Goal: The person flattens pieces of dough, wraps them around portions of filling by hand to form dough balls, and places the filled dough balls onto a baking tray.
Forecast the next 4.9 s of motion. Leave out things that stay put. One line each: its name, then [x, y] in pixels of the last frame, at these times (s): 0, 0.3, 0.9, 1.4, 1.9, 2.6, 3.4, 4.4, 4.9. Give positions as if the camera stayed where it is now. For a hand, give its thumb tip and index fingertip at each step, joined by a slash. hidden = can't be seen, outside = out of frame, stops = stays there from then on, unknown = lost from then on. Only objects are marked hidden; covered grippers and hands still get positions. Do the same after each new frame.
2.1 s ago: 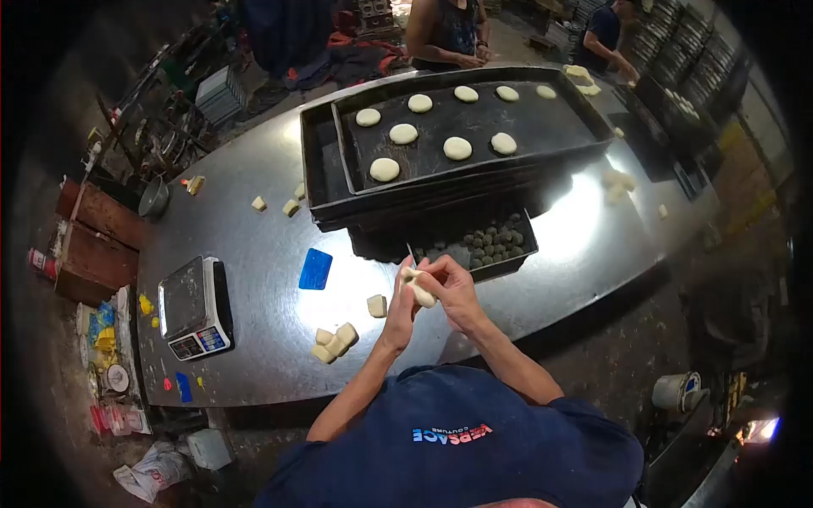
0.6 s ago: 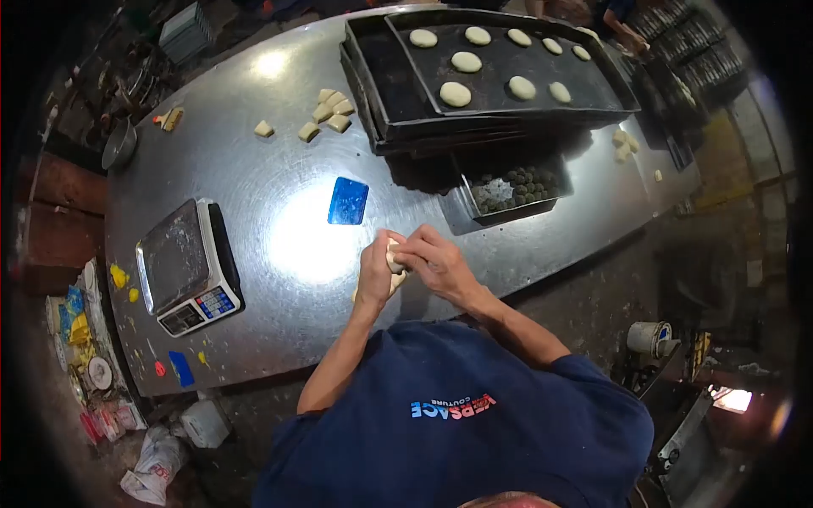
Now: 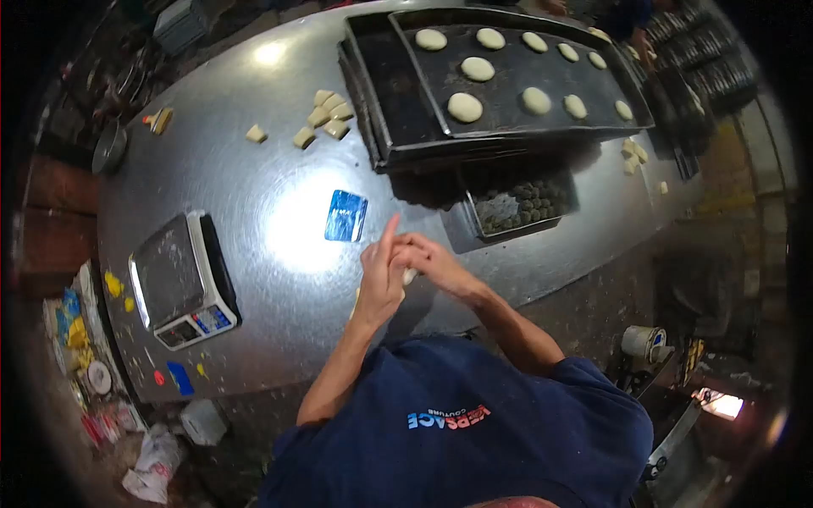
pale dough piece shaped into a bun: [406, 272] [422, 278] [443, 291] [457, 300] [441, 304] [529, 70] [542, 71] stops
pale dough piece shaped into a bun: [426, 256] [426, 256] [426, 256] [429, 255] [403, 284] [328, 280] [378, 283] [408, 296] [405, 288]
left hand: [407, 256]/[400, 222] [351, 263]/[342, 241] [381, 274]/[385, 263] [434, 266]/[431, 241] [409, 281]/[407, 264] [329, 269]/[329, 264] [391, 291]/[392, 279] [403, 294]/[414, 284] [402, 297]/[411, 279]
right hand: [399, 256]/[390, 248] [420, 273]/[419, 270] [450, 279]/[455, 264] [460, 267]/[467, 252] [446, 310]/[447, 289] [531, 67]/[531, 70] [490, 224]/[485, 219] [412, 331]/[412, 310] [412, 302]/[417, 284]

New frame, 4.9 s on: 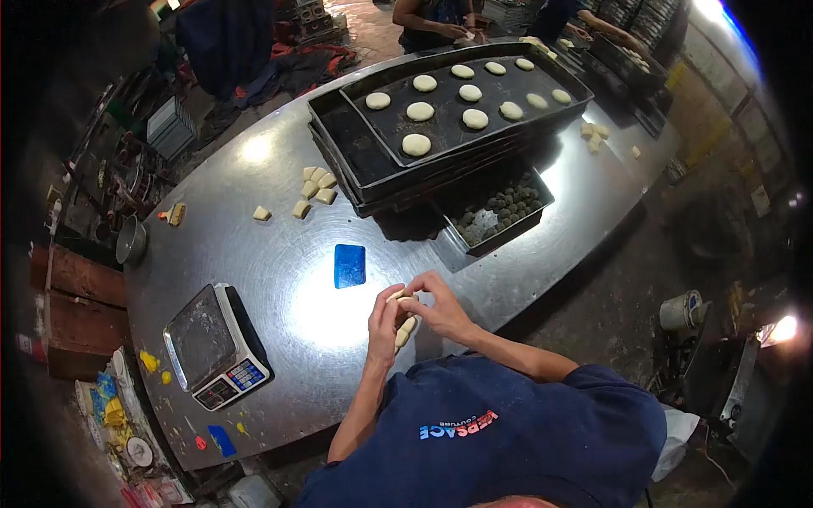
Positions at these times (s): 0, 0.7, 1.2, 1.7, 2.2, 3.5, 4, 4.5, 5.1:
pale dough piece shaped into a bun: [403, 300] [405, 283] [403, 290] [399, 300] [404, 298] [423, 308] [426, 316] [436, 312] [445, 317]
left hand: [395, 300]/[402, 286] [395, 287]/[388, 257] [369, 287]/[377, 259] [379, 282]/[400, 278] [387, 290]/[409, 272] [405, 286]/[434, 299] [432, 302]/[430, 310] [414, 311]/[389, 275] [348, 310]/[344, 296]
right hand: [407, 305]/[408, 289] [412, 282]/[410, 269] [408, 284]/[408, 276] [406, 322]/[399, 300] [402, 292]/[405, 283] [420, 282]/[417, 290] [422, 298]/[413, 293] [437, 312]/[435, 300] [447, 310]/[448, 292]

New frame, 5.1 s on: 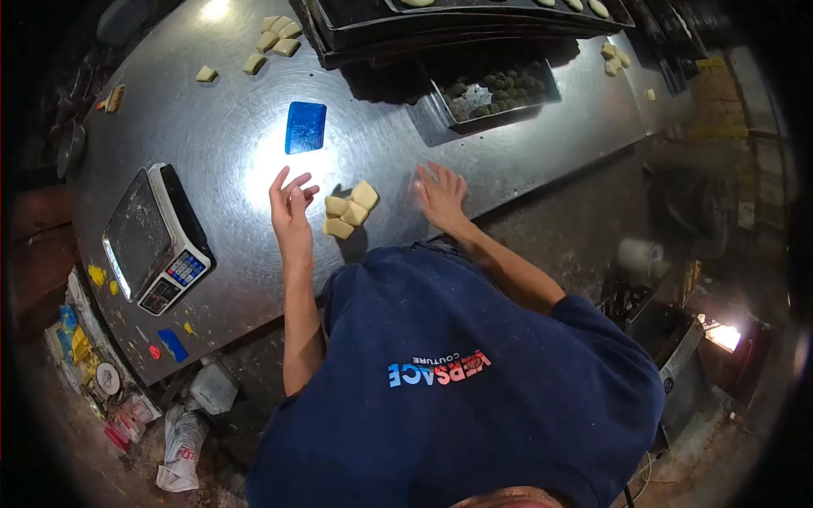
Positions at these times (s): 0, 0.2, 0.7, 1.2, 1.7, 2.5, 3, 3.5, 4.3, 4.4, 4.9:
pale dough piece shaped into a bun: [417, 201] [419, 203] [423, 206] [427, 210] outside outside outside outside outside outside hidden
pale dough piece shaped into a bun: [337, 204] [337, 204] [336, 207] [335, 210] [255, 218] [295, 191] [333, 196] [374, 190] [488, 148] [490, 144] [460, 139]
left hand: [297, 187]/[294, 168] [308, 198]/[309, 181] [353, 210]/[352, 188] [348, 222]/[336, 208] [243, 208]/[246, 203] [280, 181]/[286, 177] [340, 193]/[342, 185] [372, 181]/[381, 177] [488, 156]/[488, 122] [492, 161]/[476, 107] [433, 128]/[438, 115]
right hand: [418, 191]/[421, 169] [407, 171]/[414, 149] [402, 166]/[405, 142] [424, 210]/[432, 196] outside [583, 8]/[581, 3] [458, 104]/[467, 90] [448, 115]/[457, 102] [480, 152]/[480, 114] [479, 157]/[471, 123] [467, 151]/[456, 132]

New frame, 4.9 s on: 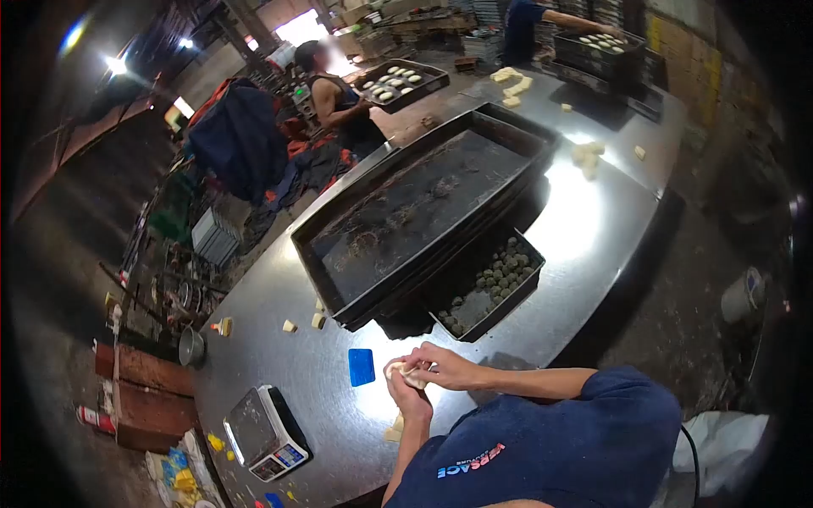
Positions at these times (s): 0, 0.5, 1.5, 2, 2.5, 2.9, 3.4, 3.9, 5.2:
pale dough piece shaped into a bun: [406, 375] [424, 382] [407, 431] [450, 403] [449, 407] [448, 410] [455, 402] [330, 296] [346, 280]
pale dough piece shaped into a bun: [409, 409] [409, 409] [409, 409] [409, 409] [409, 409] [409, 409] [409, 409] [409, 409] [459, 403]
left hand: [395, 370]/[400, 359] [411, 386]/[430, 371] [384, 427]/[398, 423] [367, 413]/[363, 400] [393, 423]/[391, 416] [404, 409]/[398, 398] [404, 418]/[394, 409] [397, 418]/[392, 414] [398, 415]/[397, 411]
right hand: [414, 380]/[407, 369] [422, 381]/[426, 370] [395, 419]/[392, 412] [437, 400]/[437, 397] [419, 388]/[415, 372] [416, 386]/[415, 370] [449, 405]/[448, 391] [319, 310]/[318, 295] [458, 411]/[463, 399]

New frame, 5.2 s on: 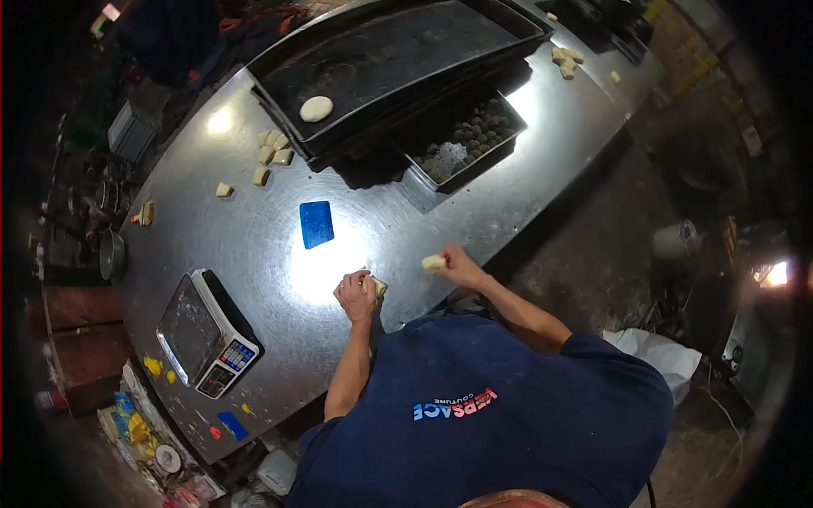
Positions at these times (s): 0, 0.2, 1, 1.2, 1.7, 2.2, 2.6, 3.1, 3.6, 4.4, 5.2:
pale dough piece shaped into a bun: [433, 263] [466, 252] [409, 232] [413, 245] [431, 184] [434, 225] [429, 236] [423, 275] [387, 288] [359, 281] [341, 272]
dark green filling ball: hidden hidden hidden hidden hidden hidden [445, 167] [418, 268] [383, 289] hidden hidden
left hand: [368, 277]/[366, 273] [369, 273]/[365, 269] [423, 220]/[414, 216] [425, 229]/[402, 229] [441, 179]/[437, 166] [447, 214]/[437, 210] [426, 221]/[430, 218] [401, 260]/[418, 257] [394, 290]/[389, 269] [331, 286]/[340, 261] [298, 287]/[321, 246]
right hand: [436, 270]/[440, 256] [465, 256]/[473, 249] [449, 147]/[447, 136] [443, 160]/[443, 150] [441, 154]/[441, 141] [443, 146]/[442, 133] [444, 169]/[441, 161] [429, 281]/[414, 262] [390, 278]/[386, 271] [355, 285]/[354, 277] [328, 270]/[334, 260]

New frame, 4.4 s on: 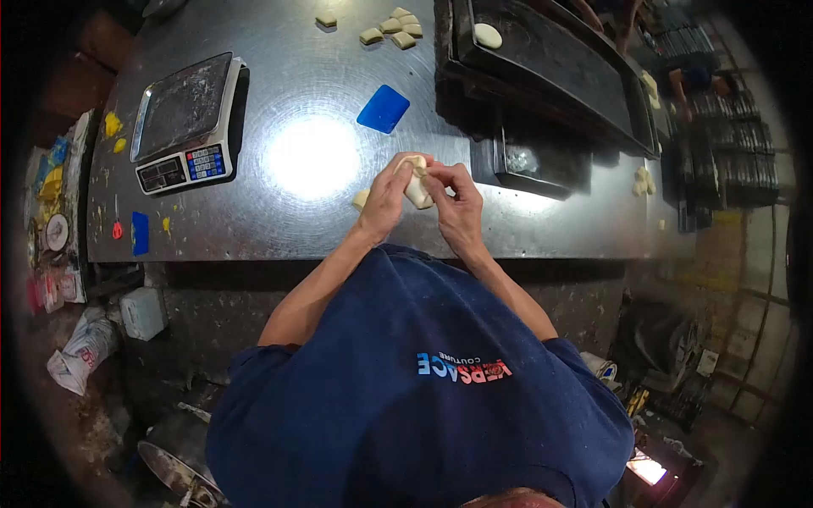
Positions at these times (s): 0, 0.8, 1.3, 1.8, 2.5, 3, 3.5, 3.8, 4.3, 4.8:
pale dough piece shaped into a bun: [415, 182] [421, 157] [412, 151] [421, 182] [419, 191] [423, 213] hidden hidden hidden [424, 216]
pale cut dough chunk: [361, 199] [361, 199] [361, 199] [361, 199] [361, 199] [361, 199] [361, 199] [361, 199] [372, 209] [373, 211]
left hand: [407, 162]/[425, 151] [408, 132]/[439, 123] [401, 135]/[420, 138] [419, 154]/[424, 177] [427, 169]/[422, 124] [426, 182]/[426, 158] [321, 149]/[325, 140] [335, 155]/[339, 151] [381, 192]/[376, 175] [383, 210]/[386, 189]
right hand: [424, 180]/[427, 173] [425, 146]/[431, 145] [412, 166]/[417, 138] [419, 161]/[422, 153] [419, 172]/[397, 171] [410, 214]/[408, 199] [416, 203]/[423, 182] [405, 186]/[419, 164] [403, 181]/[411, 159] [426, 225]/[427, 205]

